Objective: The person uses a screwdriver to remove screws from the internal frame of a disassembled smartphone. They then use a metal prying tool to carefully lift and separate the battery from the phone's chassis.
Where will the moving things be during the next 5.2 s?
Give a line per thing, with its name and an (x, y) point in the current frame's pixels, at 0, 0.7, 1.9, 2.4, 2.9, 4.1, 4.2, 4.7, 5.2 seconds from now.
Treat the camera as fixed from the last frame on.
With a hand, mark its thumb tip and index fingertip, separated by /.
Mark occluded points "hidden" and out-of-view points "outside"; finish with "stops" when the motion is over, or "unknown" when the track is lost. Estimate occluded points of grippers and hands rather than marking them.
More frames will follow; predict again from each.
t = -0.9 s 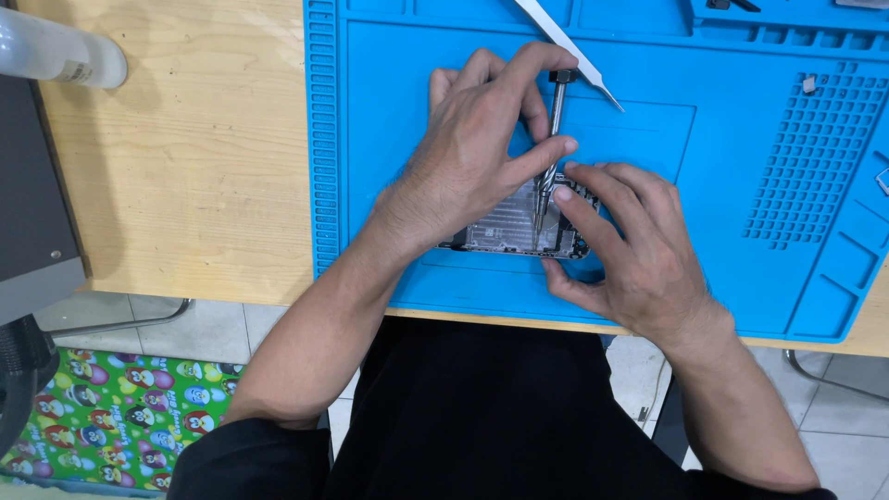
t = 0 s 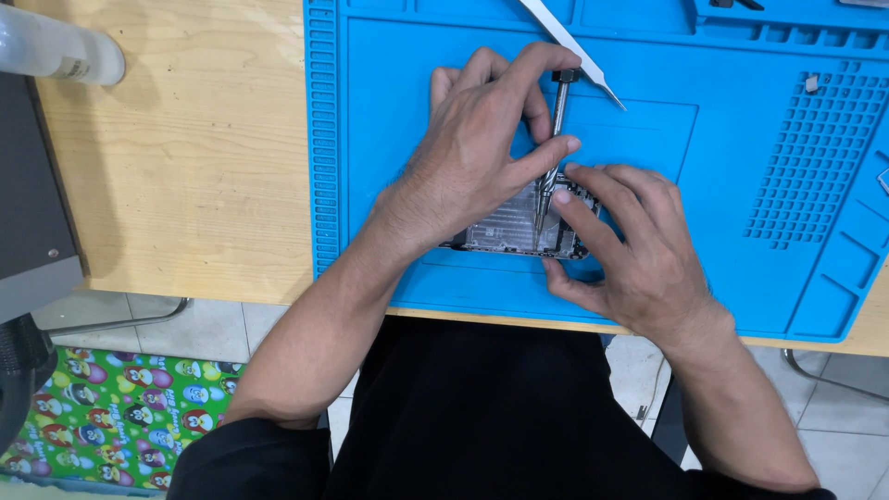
metal screwdriver with black cap: (553, 150) (552, 150) (572, 153) (573, 155) (572, 158) (574, 159) stops
left hand: (580, 150)/(583, 75) (583, 150)/(579, 75) (598, 144)/(597, 72) (586, 143)/(597, 69) (591, 157)/(599, 77) (586, 154)/(601, 74) (588, 154)/(604, 74) (605, 166)/(606, 81) (616, 172)/(611, 91)
right hand: (538, 252)/(557, 198) (538, 251)/(555, 199) (539, 253)/(568, 201) (538, 256)/(576, 196) (536, 258)/(568, 203) (538, 256)/(570, 206) (535, 258)/(570, 206) (533, 263)/(577, 208) (540, 267)/(582, 210)

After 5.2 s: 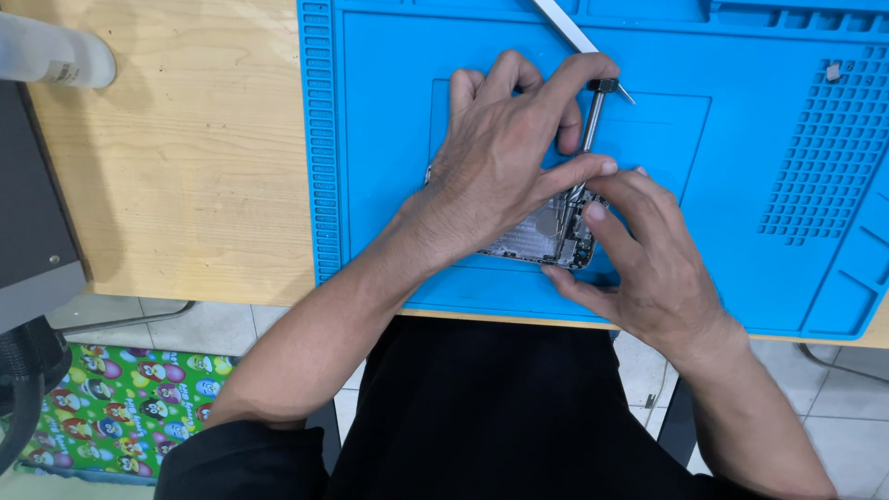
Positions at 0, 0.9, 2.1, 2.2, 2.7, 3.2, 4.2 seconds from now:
metal screwdriver with black cap: (583, 160) (585, 164) (592, 171) (591, 172) (590, 178) (588, 175) (430, 24)
left hand: (622, 168)/(617, 84) (620, 175)/(619, 88) (617, 197)/(632, 97) (616, 198)/(631, 98) (613, 201)/(634, 105) (608, 204)/(632, 106) (424, 57)/(408, 47)
right hand: (544, 267)/(586, 210) (542, 274)/(584, 216) (535, 264)/(590, 221) (534, 268)/(593, 222) (539, 272)/(593, 239) stops

